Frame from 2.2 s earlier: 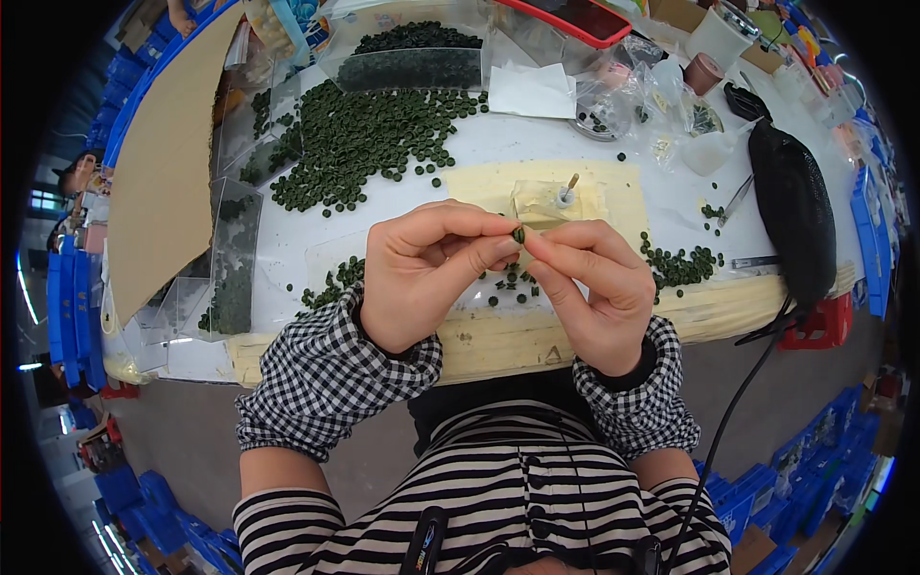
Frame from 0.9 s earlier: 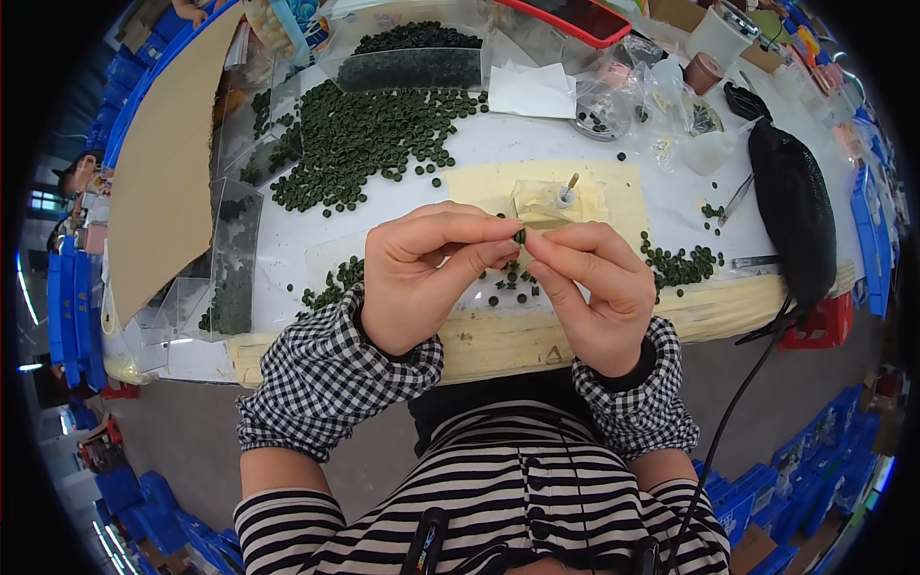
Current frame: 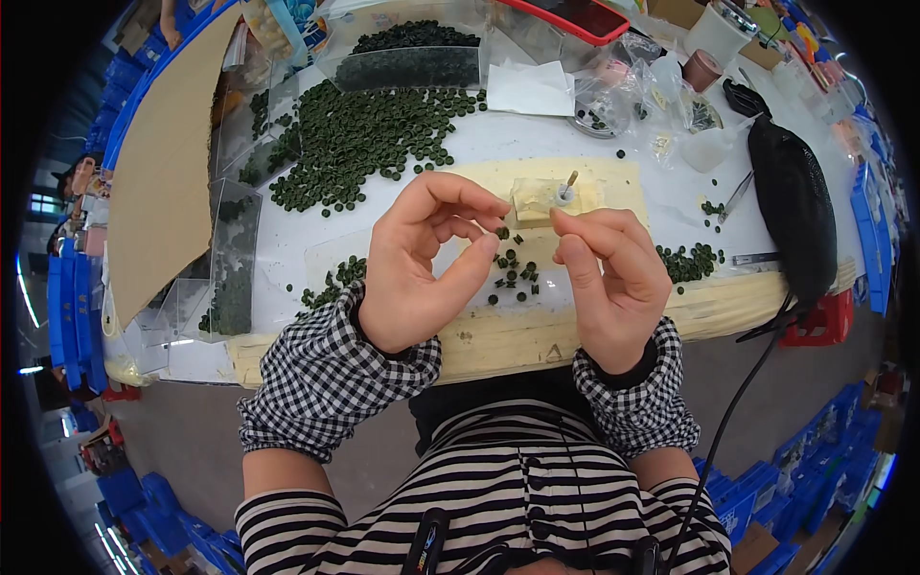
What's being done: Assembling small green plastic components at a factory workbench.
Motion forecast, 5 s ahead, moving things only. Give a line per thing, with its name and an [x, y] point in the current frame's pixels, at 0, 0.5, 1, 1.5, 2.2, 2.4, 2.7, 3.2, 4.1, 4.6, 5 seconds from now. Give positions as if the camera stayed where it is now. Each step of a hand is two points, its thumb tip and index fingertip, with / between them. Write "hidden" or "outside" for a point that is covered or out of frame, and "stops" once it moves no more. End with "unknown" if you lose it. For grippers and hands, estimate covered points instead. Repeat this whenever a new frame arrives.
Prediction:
handful of green plastic discs: hidden hidden hidden hidden [339, 280] [338, 279] [338, 277] [278, 260] [281, 275] [282, 282] [306, 298]
left hand: [488, 239]/[491, 203] [463, 207]/[464, 181] [447, 197]/[455, 159] [368, 330]/[311, 264] [357, 283]/[333, 277] [356, 283]/[334, 287] [353, 278]/[330, 284] [265, 229]/[280, 249] [262, 232]/[270, 271] [266, 249]/[282, 238] [294, 264]/[320, 238]
right hand: [563, 242]/[562, 217] [559, 245]/[555, 221] [558, 240]/[553, 220] [548, 251]/[544, 233] stops

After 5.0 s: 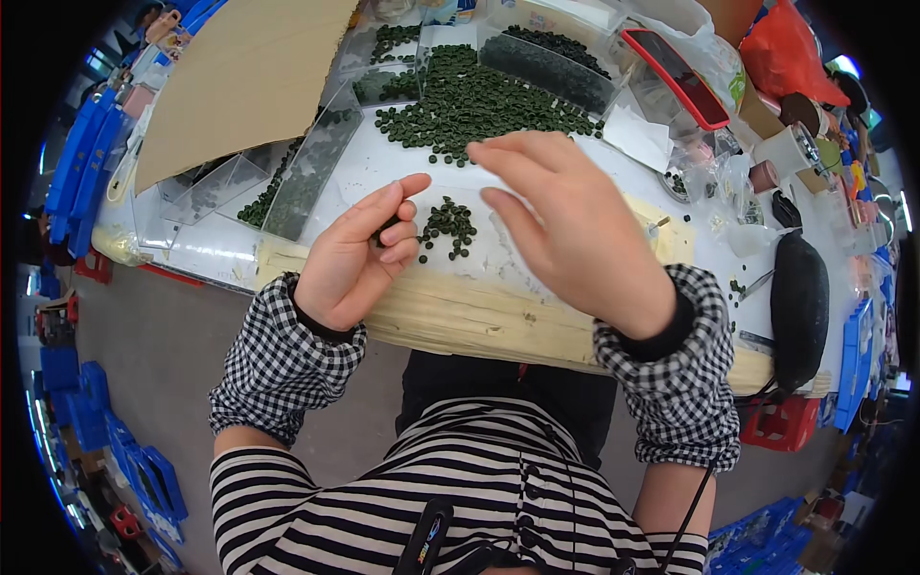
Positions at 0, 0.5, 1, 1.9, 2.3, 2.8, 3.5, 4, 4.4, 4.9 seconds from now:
glue applicator needle: [660, 224] [660, 224] [654, 223] [668, 219] [654, 219] [676, 212] [666, 216] stops
handful of green plastic discs: [384, 230] hidden hidden hidden hidden hidden hidden hidden hidden [562, 221]
left hand: [391, 190]/[422, 180] [603, 179]/[617, 179] [594, 194]/[606, 196] [606, 216]/[626, 212] [609, 222]/[628, 216] [603, 216]/[619, 207] [593, 211]/[606, 208] [602, 215]/[613, 215] [604, 215]/[611, 213] [617, 238]/[625, 226]
right hand: [505, 198]/[492, 156] [684, 204]/[684, 190] [663, 229]/[666, 219] [681, 216]/[679, 211] [679, 213]/[672, 211] [688, 206]/[692, 212] [705, 230]/[718, 212] [699, 287]/[703, 287] [690, 284]/[699, 283] [669, 269]/[675, 256]

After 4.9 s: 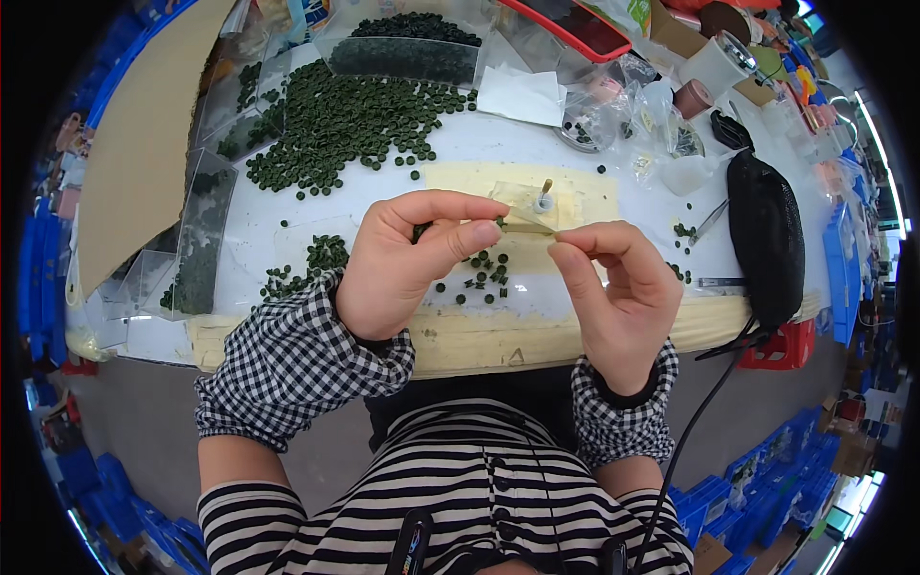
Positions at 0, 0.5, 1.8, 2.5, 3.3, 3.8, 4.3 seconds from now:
small green plastic disc: [555, 237] [514, 230] stops
right hand: [560, 252]/[567, 234] [522, 241]/[518, 224] [504, 263]/[507, 233] stops

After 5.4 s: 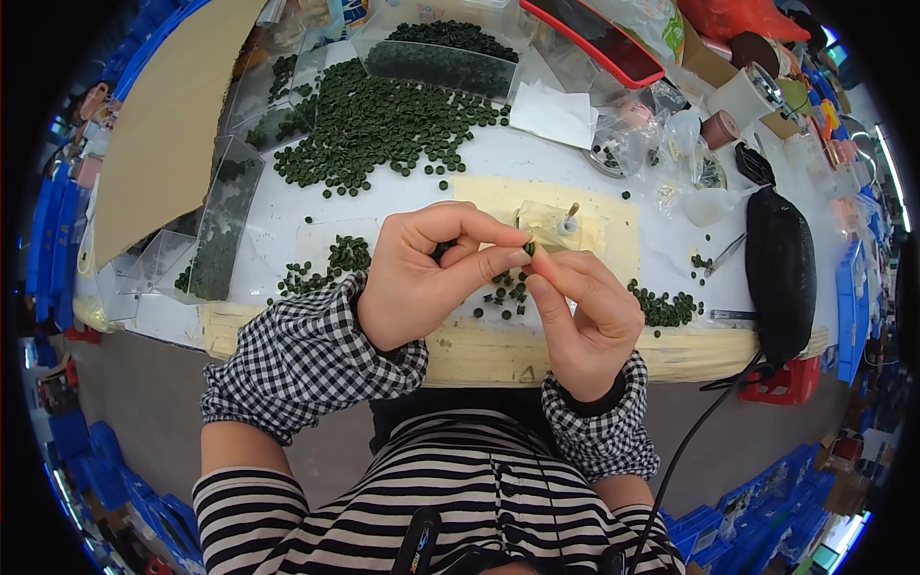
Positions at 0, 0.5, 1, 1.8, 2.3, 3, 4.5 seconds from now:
glue applicator needle: [572, 211] [572, 211] [573, 213] [598, 221] [559, 235] [579, 219] [580, 215]
handful of green plastic discs: [441, 250] [447, 238] [452, 228] hidden hidden hidden [463, 242]
small green plastic disc: [530, 249] [515, 260] hidden hidden hidden hidden hidden
small green plastic disc: hidden hidden hidden [511, 224] [523, 241] [521, 235] [527, 247]
left hand: [511, 261]/[521, 239] [496, 268]/[502, 254] [469, 188]/[499, 195] [491, 214]/[525, 214] [505, 236]/[538, 226] [503, 232]/[531, 226] [508, 255]/[525, 236]
right hand: [530, 282]/[535, 251] [568, 269]/[569, 246] [584, 237]/[590, 215] [620, 219]/[630, 210] [582, 220]/[580, 218] [594, 209]/[606, 210] [602, 257]/[585, 251]

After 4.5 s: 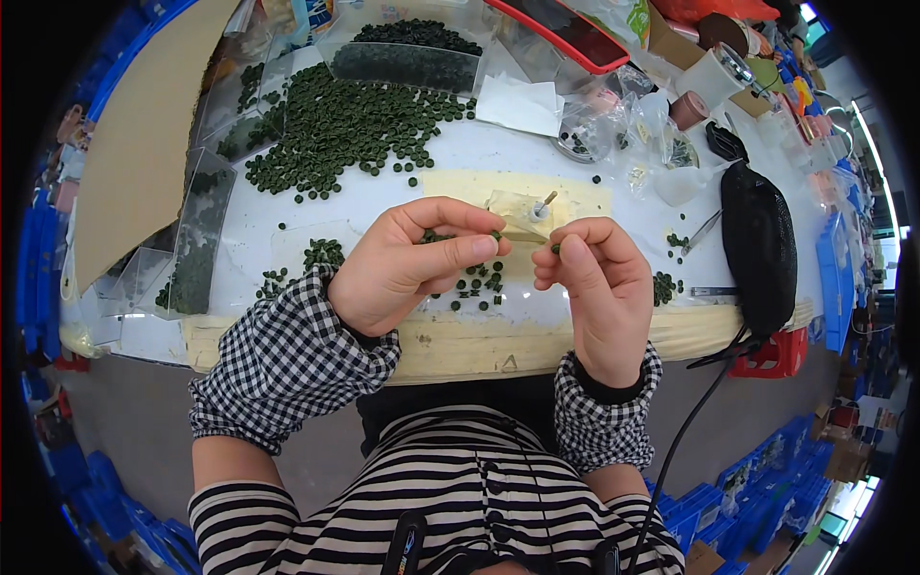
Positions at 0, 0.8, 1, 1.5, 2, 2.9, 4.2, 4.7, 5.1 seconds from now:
handful of green plastic discs: [433, 236] [430, 234] [432, 236] [435, 239] [431, 236] [415, 237] [403, 253] stops
small green plastic disc: [555, 247] [538, 232] [532, 233] [508, 240] stops
right hand: [571, 240]/[555, 236] [552, 241]/[529, 220] [545, 243]/[530, 223] [512, 257]/[516, 234] [500, 266]/[506, 234] [501, 269]/[504, 233] [502, 270]/[505, 232] [500, 273]/[503, 234] [501, 276]/[501, 239]

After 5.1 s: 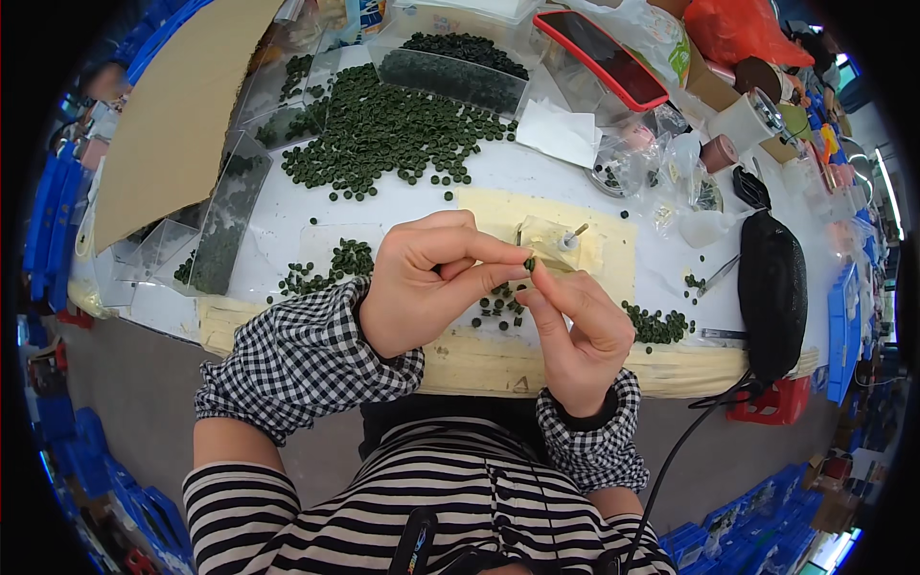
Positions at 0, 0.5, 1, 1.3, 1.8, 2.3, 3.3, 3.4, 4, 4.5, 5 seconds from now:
glue applicator needle: [578, 233] [578, 233] [578, 233] [578, 233] [578, 233] [578, 233] [578, 233] [576, 233] [631, 239] [570, 258] [568, 263]
handful of green plastic discs: [436, 267] [437, 267] [438, 262] [435, 262] [437, 269] [436, 270] [449, 239] [451, 241] hidden hidden hidden
left hand: [509, 276]/[522, 253] [507, 275]/[521, 255] [512, 275]/[519, 251] [512, 277]/[520, 252] [512, 285]/[519, 259] [512, 283]/[520, 259] [468, 201]/[488, 200] [469, 203]/[494, 208] [484, 207]/[511, 214] [501, 243]/[523, 247] [503, 240]/[531, 248]
right hand: [526, 299]/[532, 263] [526, 300]/[532, 264] [529, 294]/[536, 261] [533, 293]/[540, 261] [533, 293]/[541, 259] [533, 292]/[541, 258] [593, 241]/[601, 217] [591, 236]/[598, 219] [648, 241]/[654, 233] [591, 254]/[594, 244] [596, 255]/[591, 247]

